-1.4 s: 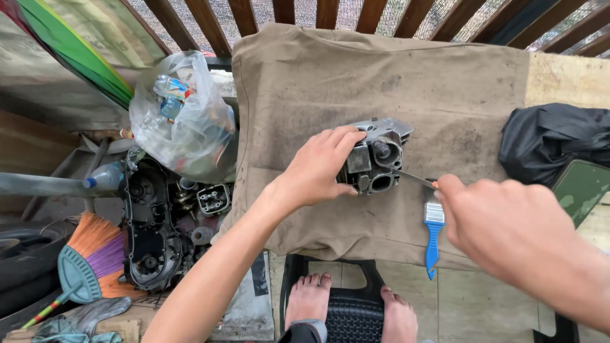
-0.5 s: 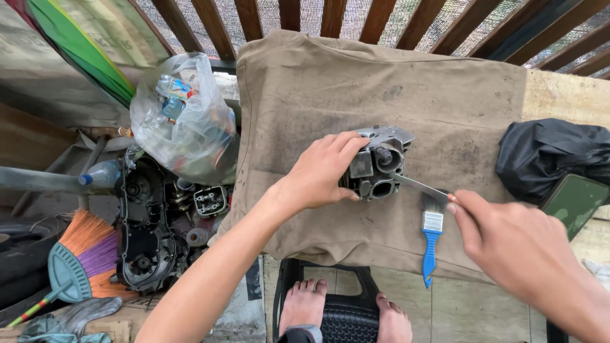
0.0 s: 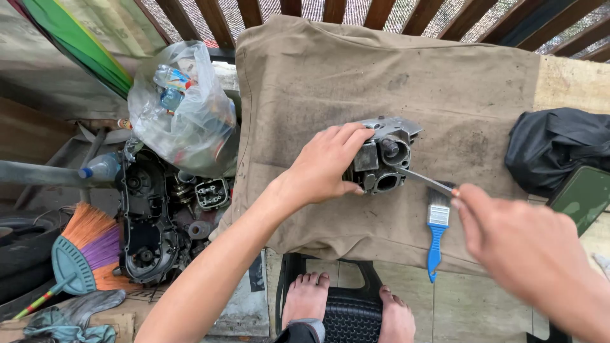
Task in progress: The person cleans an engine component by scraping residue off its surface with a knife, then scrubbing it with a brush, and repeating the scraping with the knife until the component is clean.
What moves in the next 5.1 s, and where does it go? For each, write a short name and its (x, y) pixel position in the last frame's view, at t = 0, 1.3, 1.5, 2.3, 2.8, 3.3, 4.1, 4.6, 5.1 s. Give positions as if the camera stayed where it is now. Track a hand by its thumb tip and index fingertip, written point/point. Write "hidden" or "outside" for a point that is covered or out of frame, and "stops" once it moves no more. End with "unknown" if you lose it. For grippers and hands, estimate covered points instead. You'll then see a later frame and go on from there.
orange-handled knife: (448, 191) (443, 189) (448, 185) (434, 183) (429, 166) (424, 199) (504, 141) stops
blue-handled paintbrush: (437, 229) (437, 229) (437, 229) (437, 229) (437, 229) (437, 229) (425, 226) (434, 189) (416, 201)
right hand: (459, 208)/(469, 208) (450, 197)/(450, 191) (460, 202)/(466, 197) (449, 195)/(442, 184) (447, 173)/(437, 162) (445, 210)/(437, 196) (440, 238)/(417, 224) (399, 199)/(406, 183) (403, 199)/(413, 180)

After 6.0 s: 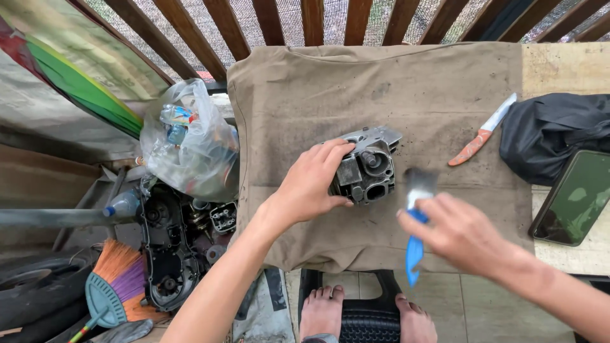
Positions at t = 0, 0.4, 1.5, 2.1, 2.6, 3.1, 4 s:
orange-handled knife: (486, 131) (486, 131) (425, 165) (426, 156) (426, 171) (425, 176) (381, 211)
blue-handled paintbrush: (417, 217) (437, 182) stops
right hand: (424, 235)/(400, 216) (466, 169)/(463, 165) (452, 184)/(434, 159) (461, 169)/(443, 157) (452, 200)/(426, 170) (449, 204)/(423, 177) (378, 248)/(381, 232)

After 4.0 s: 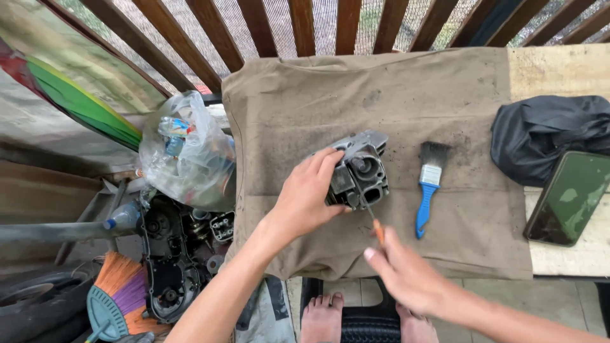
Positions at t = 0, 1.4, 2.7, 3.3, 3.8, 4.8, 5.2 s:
orange-handled knife: (375, 220) (379, 225) (377, 220) (372, 222) (374, 221) (373, 187) (382, 199)
right hand: (373, 256)/(377, 240) (384, 240)/(388, 260) (384, 232)/(380, 252) (380, 234)/(383, 255) (385, 232)/(392, 258) (404, 226)/(389, 197) (412, 248)/(388, 198)

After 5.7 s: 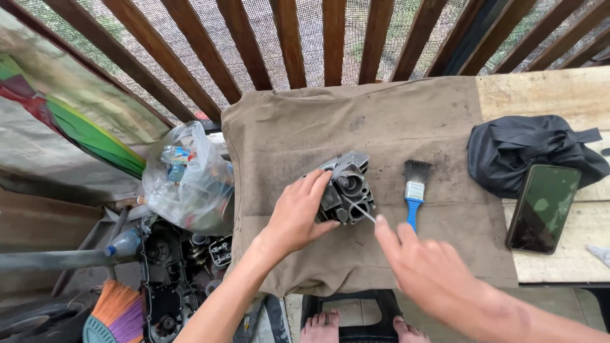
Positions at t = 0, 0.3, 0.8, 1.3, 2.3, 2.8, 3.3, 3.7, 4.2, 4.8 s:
orange-handled knife: (374, 220) (380, 224) (372, 211) (371, 230) (364, 218) (370, 219) (371, 221) (377, 222) (385, 233) (382, 218)
right hand: (400, 262)/(376, 214) (410, 264)/(384, 215) (397, 261)/(377, 210) (399, 274)/(376, 228) (382, 254)/(374, 217) (388, 250)/(379, 218) (388, 255)/(378, 219) (397, 255)/(386, 220) (405, 266)/(388, 228) (408, 265)/(386, 218)

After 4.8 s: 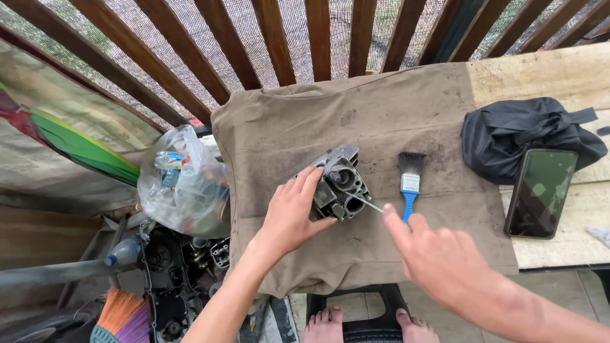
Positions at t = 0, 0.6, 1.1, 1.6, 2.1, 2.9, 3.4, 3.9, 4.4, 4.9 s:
orange-handled knife: (381, 211) (379, 219) (391, 203) (383, 208) (377, 197) (373, 209) (371, 196) (372, 195) (368, 194) (385, 203)
right hand: (409, 255)/(385, 210) (404, 244)/(387, 207) (404, 228)/(396, 207) (406, 236)/(397, 210) (404, 230)/(395, 205) (400, 232)/(392, 208) (399, 228)/(390, 205) (402, 222)/(398, 205) (401, 217)/(389, 195) (407, 226)/(393, 200)

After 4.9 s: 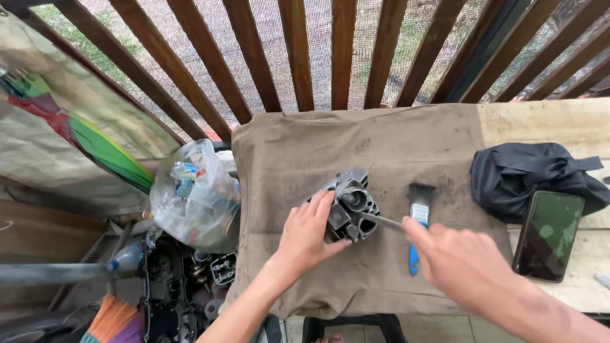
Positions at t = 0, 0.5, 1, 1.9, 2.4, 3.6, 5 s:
orange-handled knife: (398, 226) (399, 234) (390, 240) (383, 230) (389, 243) (402, 245) (378, 234)
metal engine cylinder head: (351, 207) (352, 206) (353, 210) (350, 211) (351, 210) (356, 216) (333, 197)
left hand: (345, 245)/(332, 192) (342, 244)/(333, 192) (339, 247)/(339, 193) (336, 247)/(339, 194) (337, 247)/(338, 194) (343, 250)/(340, 197) (317, 230)/(320, 178)
right hand: (420, 250)/(407, 224) (419, 261)/(404, 232) (420, 270)/(395, 232) (414, 251)/(386, 231) (407, 258)/(395, 238) (422, 268)/(409, 243) (393, 258)/(380, 227)

